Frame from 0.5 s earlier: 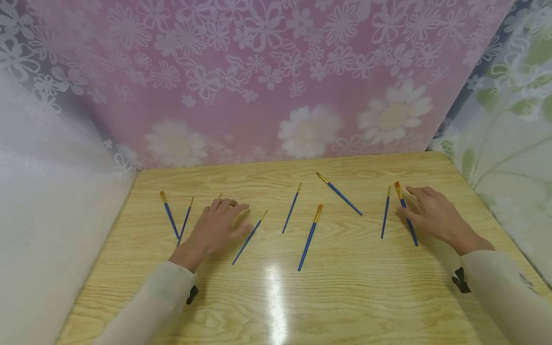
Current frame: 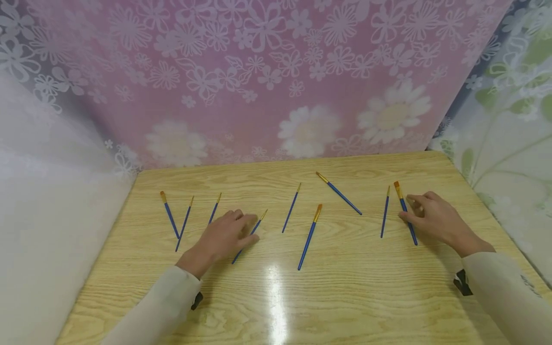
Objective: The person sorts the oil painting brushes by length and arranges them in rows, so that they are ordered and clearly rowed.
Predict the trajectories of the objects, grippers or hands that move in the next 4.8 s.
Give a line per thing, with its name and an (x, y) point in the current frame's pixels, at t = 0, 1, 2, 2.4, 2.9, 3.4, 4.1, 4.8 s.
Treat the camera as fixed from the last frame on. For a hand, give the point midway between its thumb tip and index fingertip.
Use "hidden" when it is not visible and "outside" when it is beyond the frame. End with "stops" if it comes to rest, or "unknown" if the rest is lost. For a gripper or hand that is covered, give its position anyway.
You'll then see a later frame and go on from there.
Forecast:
thin blue paintbrush: (250, 236) (250, 232) (251, 232) (251, 227) (254, 217) (251, 214) (250, 200) (246, 191)
left hand: (263, 228) (260, 231) (258, 230) (259, 226) (262, 215) (264, 210) (261, 197) (254, 191)

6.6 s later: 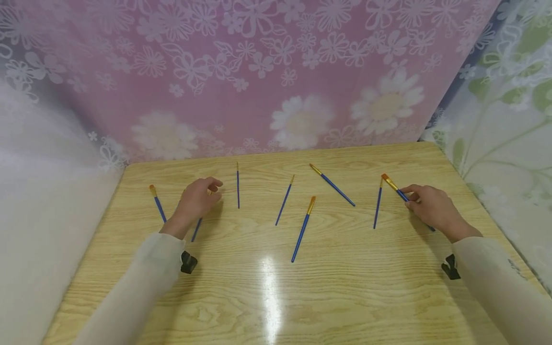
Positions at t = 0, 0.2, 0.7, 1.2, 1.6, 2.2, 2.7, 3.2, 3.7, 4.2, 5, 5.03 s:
thin blue paintbrush: (201, 218) (201, 218) (203, 214) (203, 214) (204, 214) (206, 210) (205, 210) (206, 206) (210, 205) (216, 201) (235, 189) (236, 189)
left hand: (227, 190) (223, 193) (216, 199) (216, 202) (218, 203) (218, 205) (216, 205) (218, 199) (222, 196) (227, 194) (244, 181) (245, 181)

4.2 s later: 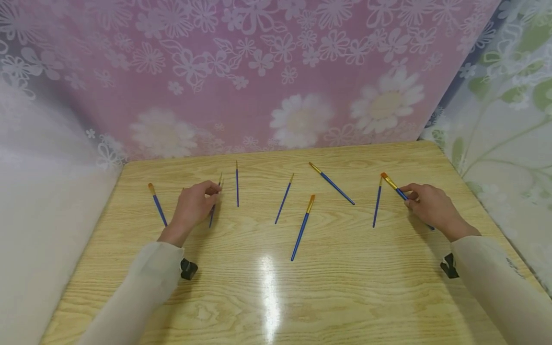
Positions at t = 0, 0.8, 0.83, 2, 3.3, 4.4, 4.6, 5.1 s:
thin blue paintbrush: (216, 199) (234, 187) (235, 187) (246, 184) stops
thin blue paintbrush: (183, 190) (183, 190) (183, 190) (183, 190) hidden (175, 216) stops
left hand: (226, 192) (243, 180) (244, 180) (256, 179) (226, 184) (185, 201) (185, 204) (191, 206)

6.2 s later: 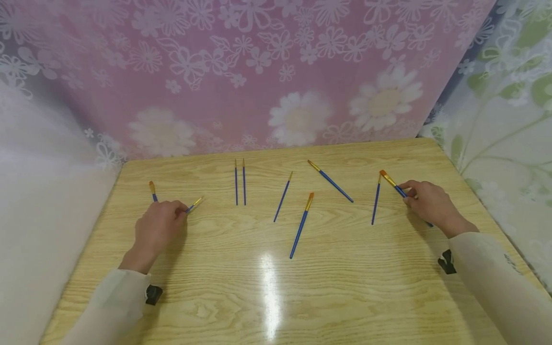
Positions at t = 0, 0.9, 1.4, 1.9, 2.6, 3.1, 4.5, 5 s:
thin blue paintbrush: (179, 218) (194, 209) (210, 195) (223, 186) (230, 183) stops
left hand: (193, 213) (206, 201) (221, 190) (232, 180) (237, 177) (237, 176) (275, 184) (291, 193)

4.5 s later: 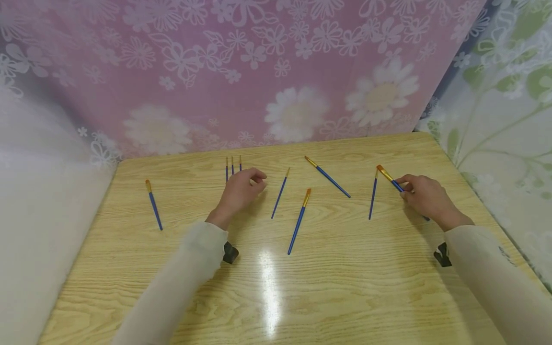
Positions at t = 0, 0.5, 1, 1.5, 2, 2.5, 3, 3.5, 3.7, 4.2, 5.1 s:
thin blue paintbrush: (280, 193) (280, 193) (280, 193) (281, 193) (284, 190) (285, 191) (283, 190) (273, 185) (264, 183) (232, 181) (220, 179)
left hand: (272, 181) (288, 189) (292, 191) (292, 188) (291, 188) (293, 189) (290, 189) (280, 183) (272, 181) (244, 176) (228, 176)

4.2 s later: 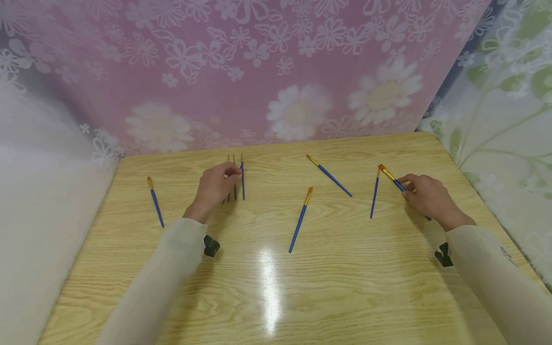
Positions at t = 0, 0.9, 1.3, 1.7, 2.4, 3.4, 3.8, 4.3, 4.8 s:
thin blue paintbrush: (234, 179) (222, 177) stops
wide blue paintbrush: (155, 202) (155, 202) (155, 202) (155, 202) (155, 202) (153, 201) (151, 196) stops
left hand: (246, 174) (230, 174) (230, 174) (227, 174) (185, 177) (164, 193) stops

